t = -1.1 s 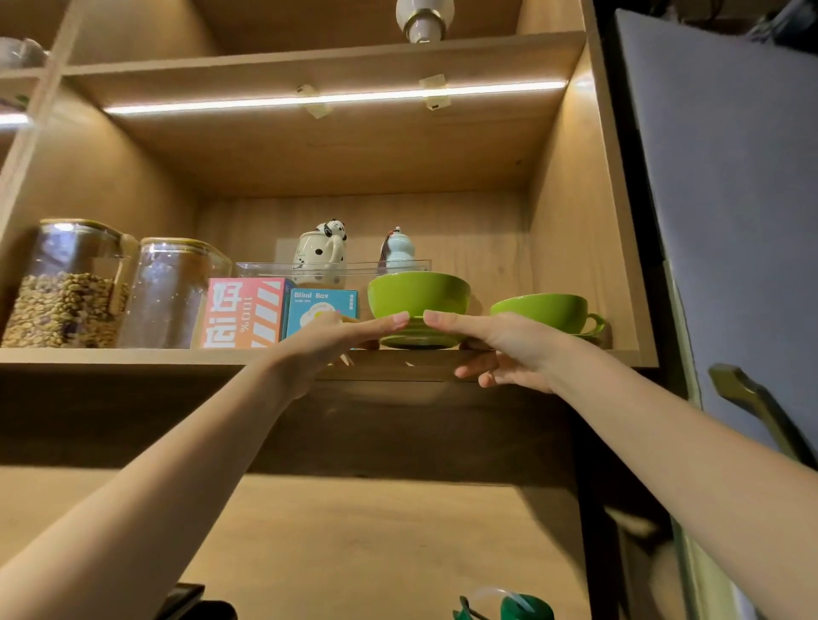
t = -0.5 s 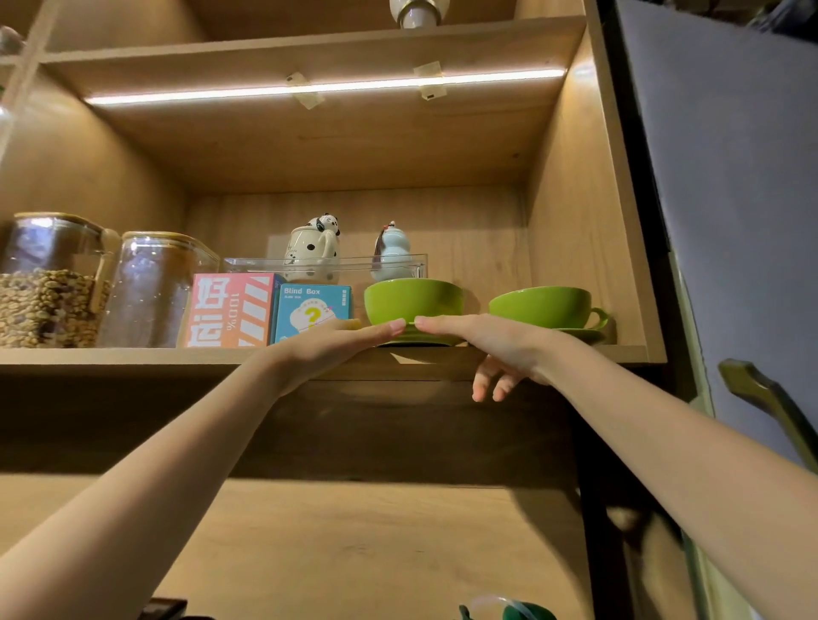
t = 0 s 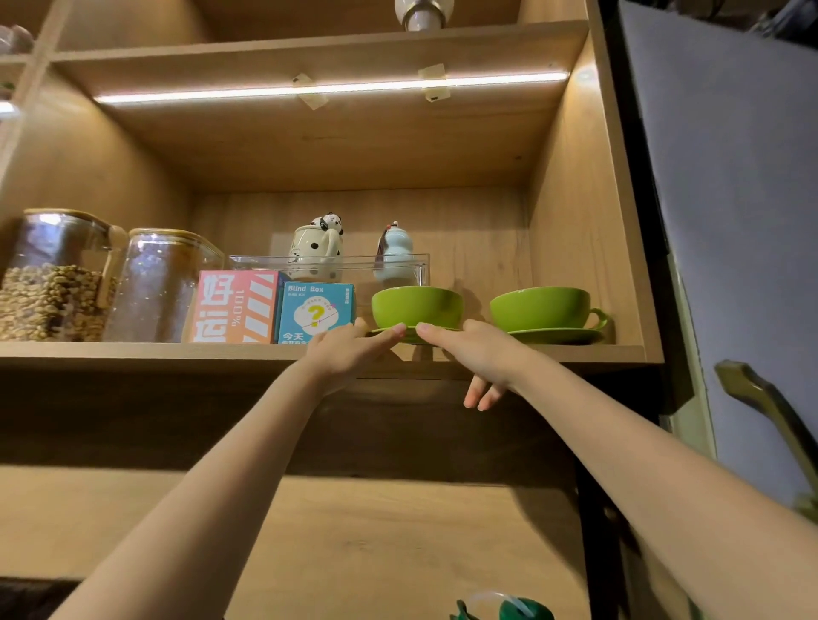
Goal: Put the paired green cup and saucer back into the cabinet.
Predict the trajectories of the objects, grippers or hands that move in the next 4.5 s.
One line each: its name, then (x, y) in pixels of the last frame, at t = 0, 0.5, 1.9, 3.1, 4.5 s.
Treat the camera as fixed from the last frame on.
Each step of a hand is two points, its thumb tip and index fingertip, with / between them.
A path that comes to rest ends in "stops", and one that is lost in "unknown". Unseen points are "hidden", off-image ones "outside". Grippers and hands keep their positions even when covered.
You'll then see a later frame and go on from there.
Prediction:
left hand: (412, 324)/(379, 349) (418, 362)/(389, 305) (374, 348)/(370, 316) (561, 373)/(511, 308) (548, 368)/(506, 314)
right hand: (417, 322)/(449, 328) (461, 339)/(462, 340) (463, 355)/(451, 312) (602, 374)/(601, 307) (606, 361)/(594, 314)

